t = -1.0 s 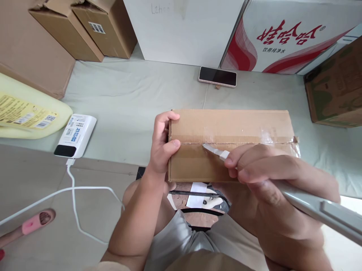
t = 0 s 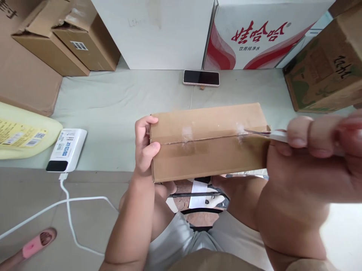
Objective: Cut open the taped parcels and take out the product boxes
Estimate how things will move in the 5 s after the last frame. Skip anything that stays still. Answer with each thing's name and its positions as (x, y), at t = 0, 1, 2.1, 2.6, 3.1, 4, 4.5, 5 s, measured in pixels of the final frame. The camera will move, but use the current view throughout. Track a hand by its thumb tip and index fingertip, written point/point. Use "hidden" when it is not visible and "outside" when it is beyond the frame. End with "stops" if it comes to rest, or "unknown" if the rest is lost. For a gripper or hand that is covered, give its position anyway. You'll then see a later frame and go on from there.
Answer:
white utility knife: (305, 142) (324, 145) (325, 150) (336, 154) (303, 138) (268, 132) (268, 132) hidden
larger taped cardboard parcel: (208, 142) (207, 141) (209, 140) (208, 140) (207, 138) (204, 139) (204, 139) (197, 141)
left hand: (158, 144)/(154, 123) (156, 144)/(154, 122) (159, 143)/(155, 121) (159, 142)/(155, 121) (160, 138)/(152, 120) (157, 134)/(154, 118) (158, 135)/(155, 118) (161, 138)/(153, 125)
right hand: (324, 133)/(355, 134) (305, 137)/(329, 136) (313, 128)/(336, 123) (330, 129)/(346, 132) (286, 129)/(297, 120) (326, 103)/(318, 104) (297, 106)/(295, 104) (249, 140)/(263, 115)

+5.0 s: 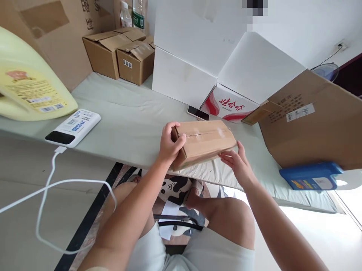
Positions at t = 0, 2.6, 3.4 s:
larger taped cardboard parcel: (204, 142) (232, 149) (210, 151)
right hand: (228, 149)/(233, 141) (237, 147)/(242, 156) (222, 156)/(218, 165)

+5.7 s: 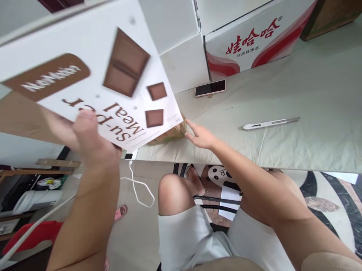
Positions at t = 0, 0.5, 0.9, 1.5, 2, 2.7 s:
larger taped cardboard parcel: (167, 132) (145, 120) stops
white Super Meal box with chocolate pictures: (105, 79) (215, 94) (233, 94) (231, 18) (345, 88) (336, 34)
left hand: (99, 114)/(80, 88) (199, 97)/(196, 88) (210, 105)/(209, 104) (172, 83)/(194, 84) (205, 128)/(215, 138) (220, 124)/(213, 135)
right hand: (186, 131)/(184, 118) (234, 115)/(236, 97) (239, 112)/(249, 97) (233, 85)/(250, 36) outside (305, 69)/(323, 50)

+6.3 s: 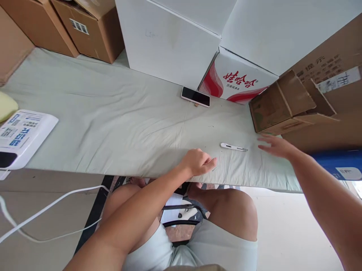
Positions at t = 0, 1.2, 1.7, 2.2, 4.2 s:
white utility knife: (234, 148) (234, 148) (234, 148) (234, 148) (253, 144)
narrow taped cardboard parcel: (93, 29) hidden (138, 100) (196, 114) (249, 160)
left hand: (216, 160)/(201, 168) (173, 135)/(157, 143) (135, 143)/(135, 149) (156, 114)/(161, 100) (206, 156)/(196, 138)

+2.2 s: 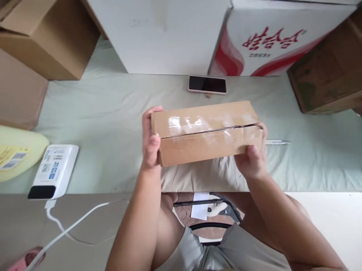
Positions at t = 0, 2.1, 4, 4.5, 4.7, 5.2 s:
white utility knife: (274, 142) (320, 156) hidden hidden hidden (297, 138)
left hand: (153, 137)/(160, 110) (232, 183)/(214, 150) (231, 184)/(217, 152) (229, 180)/(214, 150) (231, 178)/(215, 150) (227, 173)/(204, 148)

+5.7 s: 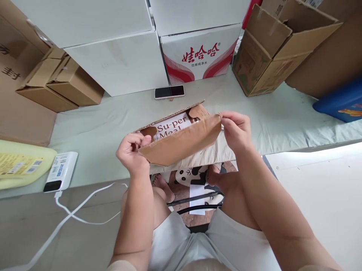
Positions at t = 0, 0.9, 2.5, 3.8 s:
white utility knife: (234, 124) (240, 136) stops
narrow taped cardboard parcel: (180, 135) (172, 143) (170, 144) (174, 141)
slim white Super Meal box: (173, 126) (173, 126) (175, 130) (159, 117)
left hand: (150, 134)/(142, 145) (112, 146)/(117, 153) (167, 129)/(159, 119) (137, 102)/(139, 98)
right hand: (221, 119)/(215, 122) (225, 147)/(214, 146) (192, 160)/(197, 141) (211, 136)/(219, 134)

